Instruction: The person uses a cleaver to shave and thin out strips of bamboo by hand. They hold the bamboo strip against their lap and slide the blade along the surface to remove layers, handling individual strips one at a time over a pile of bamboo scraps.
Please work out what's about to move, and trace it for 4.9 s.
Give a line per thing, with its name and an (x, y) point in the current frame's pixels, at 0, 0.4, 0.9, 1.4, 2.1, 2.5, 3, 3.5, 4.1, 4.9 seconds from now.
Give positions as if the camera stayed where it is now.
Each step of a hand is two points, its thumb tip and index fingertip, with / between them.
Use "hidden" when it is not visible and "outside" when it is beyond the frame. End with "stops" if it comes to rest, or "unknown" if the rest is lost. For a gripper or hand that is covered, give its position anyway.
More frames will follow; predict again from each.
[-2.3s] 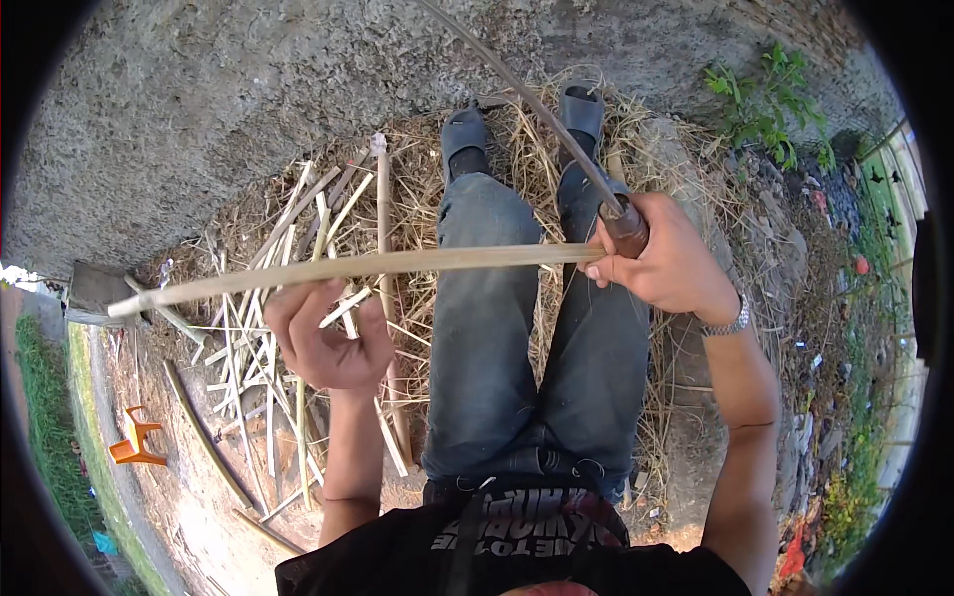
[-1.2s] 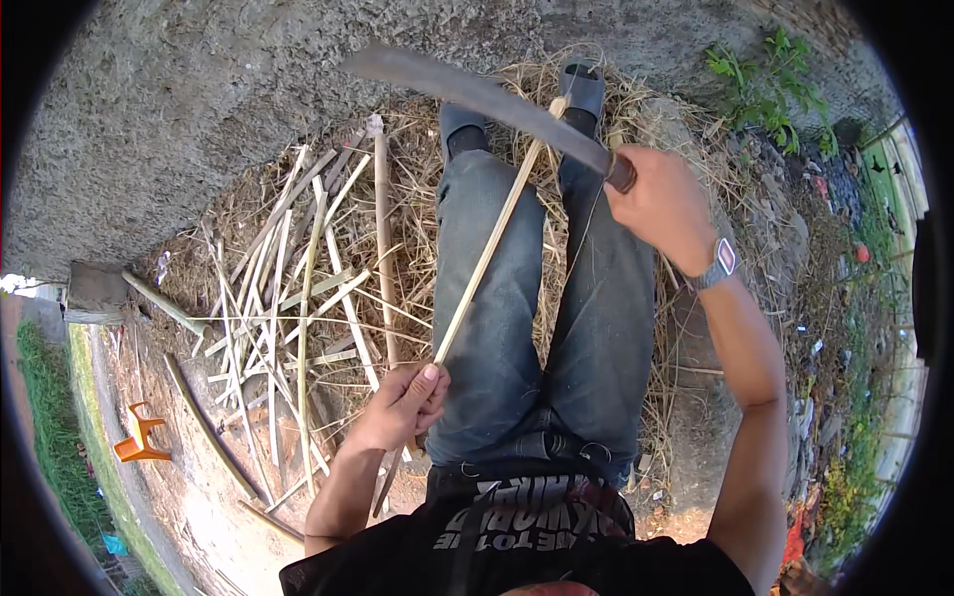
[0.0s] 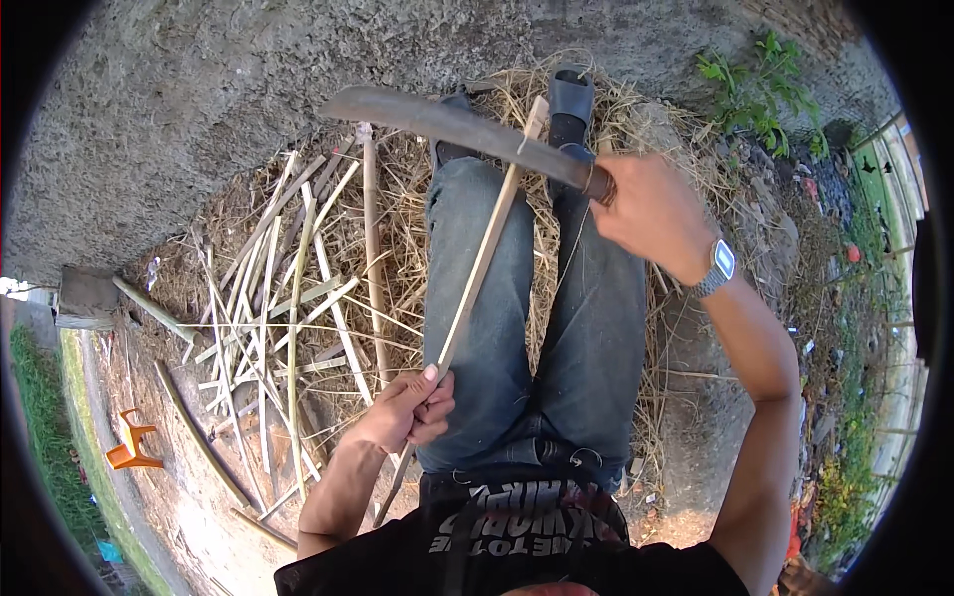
steel cleaver with wooden handle: (499, 142) (643, 53) (512, 103) (651, 93) (506, 136) (504, 143) (502, 129) (643, 45) (505, 85) (563, 49)
long pale bamboo strip: (470, 298) (464, 300) (476, 285) (459, 286) (472, 283) (463, 276) (463, 274) (455, 296) (445, 298) (474, 325)
left hand: (429, 358)/(426, 401) (417, 379)/(423, 411) (445, 365)/(449, 391) (427, 378)/(435, 383) (437, 376)/(437, 366) (432, 371)/(422, 353) (435, 367)/(425, 347) (428, 379)/(427, 373) (420, 381)/(425, 413) (433, 397)/(423, 434)
right hand: (605, 197)/(611, 187) (665, 112)/(677, 116) (617, 168)/(622, 163) (669, 132)/(680, 132) (617, 178)/(618, 170) (618, 195)/(623, 186) (615, 199)/(631, 198) (667, 99)/(679, 105) (601, 158)/(607, 151) (623, 123)/(634, 127)

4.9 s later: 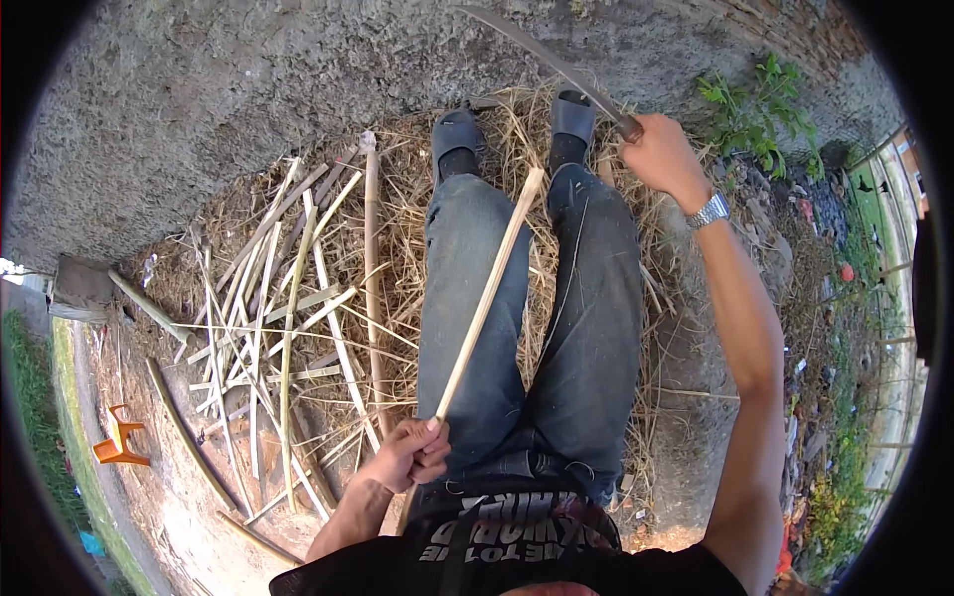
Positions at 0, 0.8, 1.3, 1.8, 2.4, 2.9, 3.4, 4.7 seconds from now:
steel cleaver with wooden handle: (566, 72) (590, 99) (670, 117) (665, 99) (435, 250) (568, 98) (460, 182) (548, 64)
long pale bamboo strip: (470, 340) (218, 252) (444, 292) (472, 295) (454, 261) (462, 264) (453, 251) (477, 254)
left hand: (427, 409)/(416, 446) (128, 296)/(135, 248) (403, 339)/(457, 314) (396, 409)/(399, 402) (416, 347)/(432, 355) (420, 372)/(430, 372) (421, 366)/(426, 367) (423, 379)/(421, 383)
right hand: (620, 146)/(631, 150) (531, 249)/(522, 217) (556, 188)/(577, 184) (578, 149)/(593, 143) (515, 310)/(535, 273) (583, 151)/(618, 155) (542, 221)/(561, 187) (583, 116)/(626, 121)

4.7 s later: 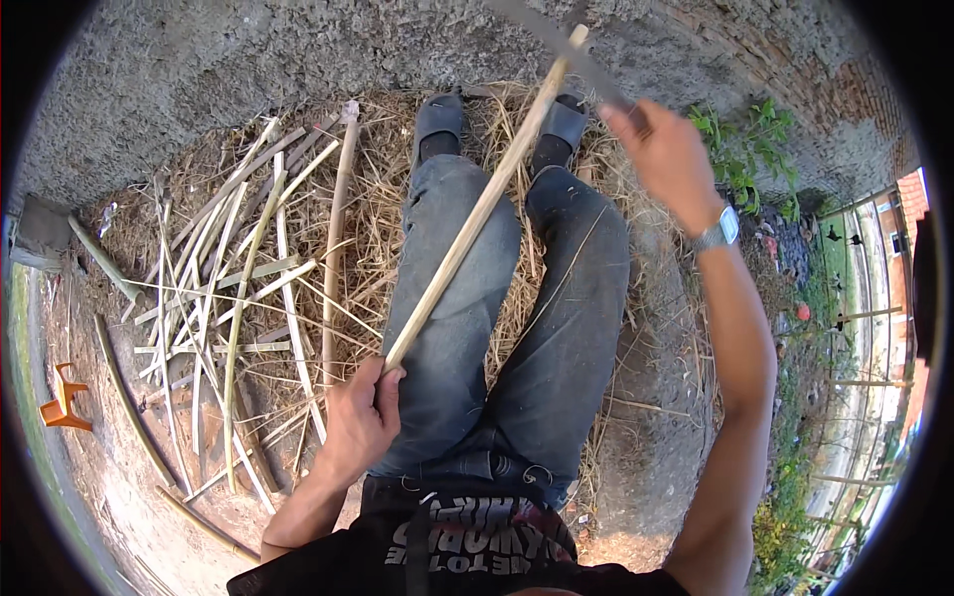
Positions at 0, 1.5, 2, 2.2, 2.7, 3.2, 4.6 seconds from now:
steel cleaver with wooden handle: (578, 63) outside outside (718, 3) outside (454, 84) (598, 60)
long pale bamboo strip: (467, 238) outside outside outside (568, 52) (487, 128) (402, 70)
left hand: (392, 364)/(389, 368) (625, 58)/(616, 39) outside outside (553, 69)/(567, 90) (490, 122)/(498, 135) (422, 92)/(438, 88)
right hand: (603, 120)/(641, 135) (656, 73)/(676, 89) (588, 74)/(590, 91) (630, 74)/(631, 96) (591, 129)/(612, 122) (539, 145)/(554, 138) (565, 114)/(576, 129)

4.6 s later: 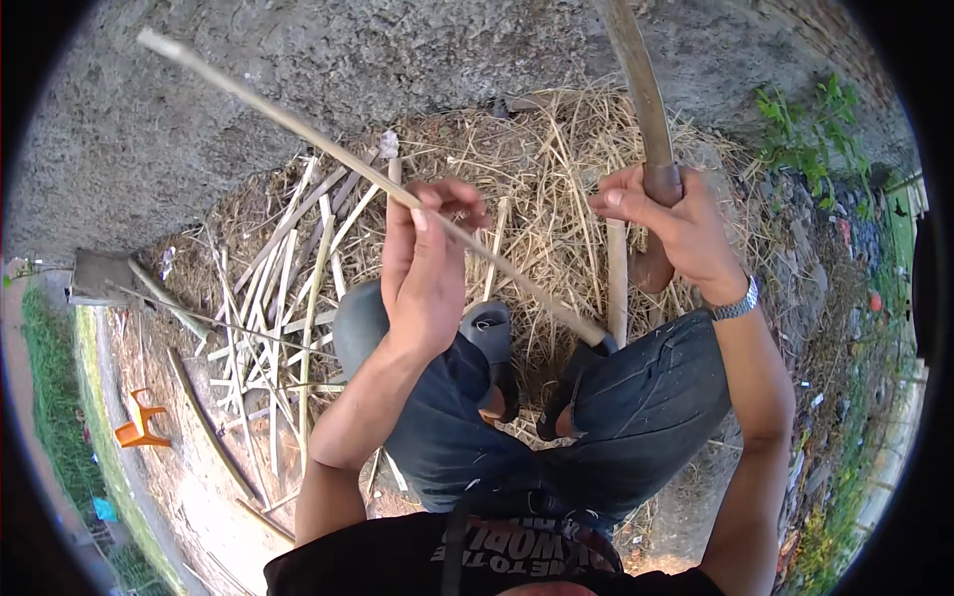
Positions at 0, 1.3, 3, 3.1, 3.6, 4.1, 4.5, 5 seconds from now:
steel cleaver with wooden handle: (647, 101) (564, 110) (710, 107) (677, 95) (651, 111) (638, 112) (640, 100) (621, 116)
long pale bamboo strip: (391, 188) (562, 176) (515, 188) (540, 191) (572, 200) (589, 204) (606, 205) (603, 207)
left hand: (421, 213)/(441, 202) (470, 219)/(469, 213) (492, 220)/(528, 237) (507, 221)/(543, 239) (540, 240)/(565, 247) (555, 242)/(580, 250) (571, 249)/(596, 252) (565, 244)/(601, 233)
right hand: (612, 187)/(626, 200) (654, 212)/(664, 188) (685, 192)/(689, 207) (669, 187)/(664, 191) (704, 170)/(682, 194) (666, 187)/(668, 228) (663, 185)/(661, 229) (656, 191)/(652, 235)

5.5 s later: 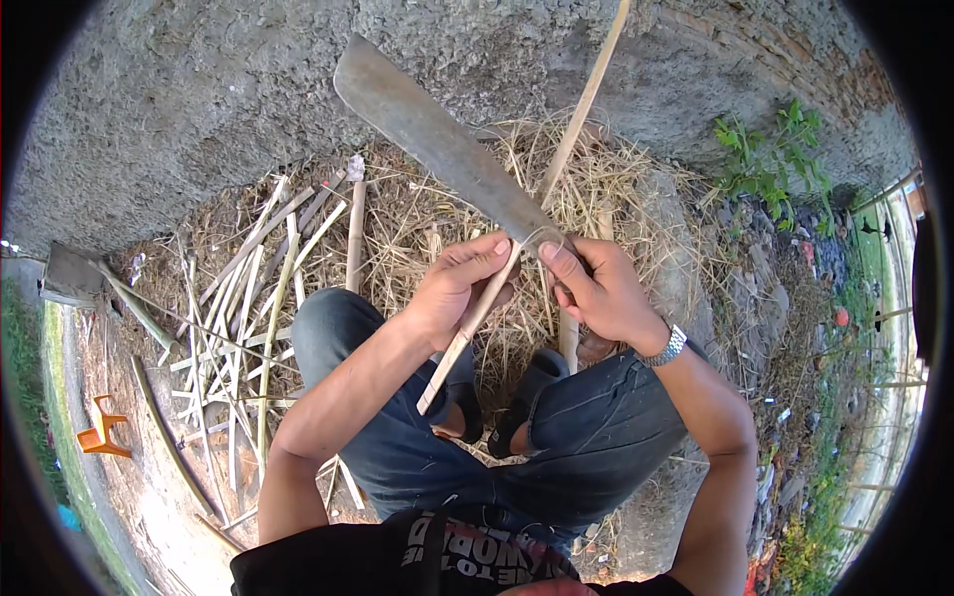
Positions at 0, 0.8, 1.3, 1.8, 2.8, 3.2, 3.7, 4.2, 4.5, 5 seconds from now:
steel cleaver with wooden handle: (477, 176) (452, 184) (440, 181) (395, 244) (546, 123) (460, 229) (520, 184) (728, 151) (645, 157) (533, 165)
long pale bamboo strip: (537, 209) (516, 200) (464, 194) (458, 202) (445, 188) (511, 202) (537, 216) (514, 213) (473, 221) (464, 188)
left hand: (504, 238)/(525, 242) (487, 207)/(516, 194) (463, 170)/(488, 157) (449, 169)/(480, 155) (446, 212)/(467, 207) (482, 244)/(502, 256) (492, 277)/(503, 293) (443, 290)/(452, 315) (469, 224)/(494, 239) (439, 199)/(405, 167)
right hand: (543, 246)/(556, 284) (520, 266)/(533, 306) (507, 282)/(507, 311) (485, 312)/(499, 328) (575, 231)/(590, 233) (552, 268)/(567, 248) (597, 233)/(608, 229) (699, 184)/(698, 201) (587, 216)/(605, 225) (552, 281)/(565, 269)

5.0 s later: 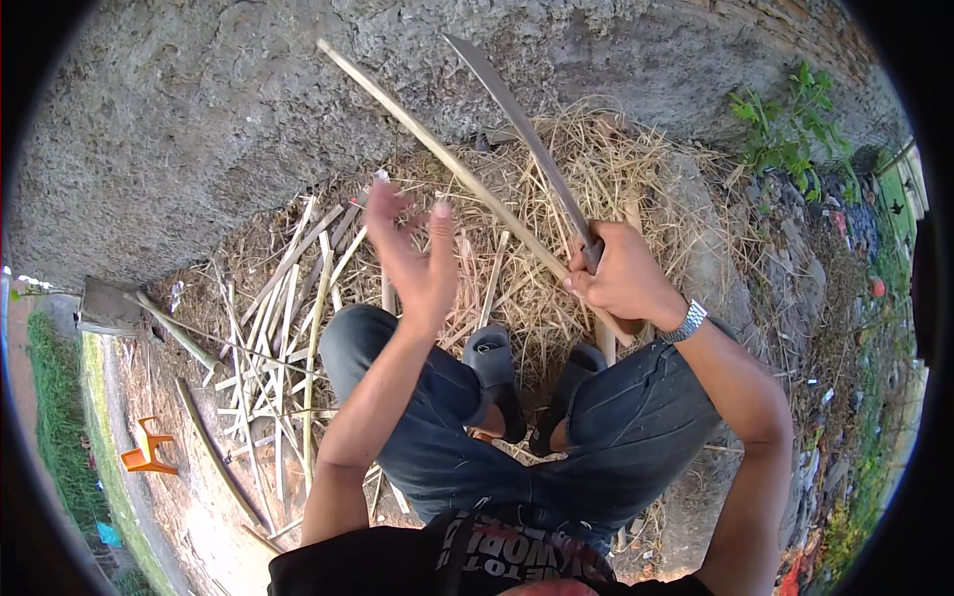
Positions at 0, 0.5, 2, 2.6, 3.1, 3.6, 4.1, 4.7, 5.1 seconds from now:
steel cleaver with wooden handle: (544, 161) (509, 206) (513, 198) (515, 206) (534, 191) (549, 172) (604, 130) (712, 138) (656, 141)
long pale bamboo strip: (480, 191) (514, 267) (564, 215) (556, 211) (549, 218) (551, 219) (548, 229) (559, 216) (359, 182)
left hand: (453, 204)/(418, 178) (466, 253)/(477, 228) (521, 271)/(537, 271) (517, 258)/(530, 264) (510, 270)/(523, 275) (511, 272)/(523, 278) (504, 279)/(517, 280) (502, 275)/(517, 281) (416, 180)/(433, 161)
right hand: (576, 274)/(587, 261) (600, 287)/(603, 266) (596, 255)/(611, 246) (599, 235)/(610, 227) (609, 230)/(622, 229) (618, 227)/(628, 226) (637, 212)/(646, 213) (707, 187)/(711, 204) (634, 203)/(648, 216)

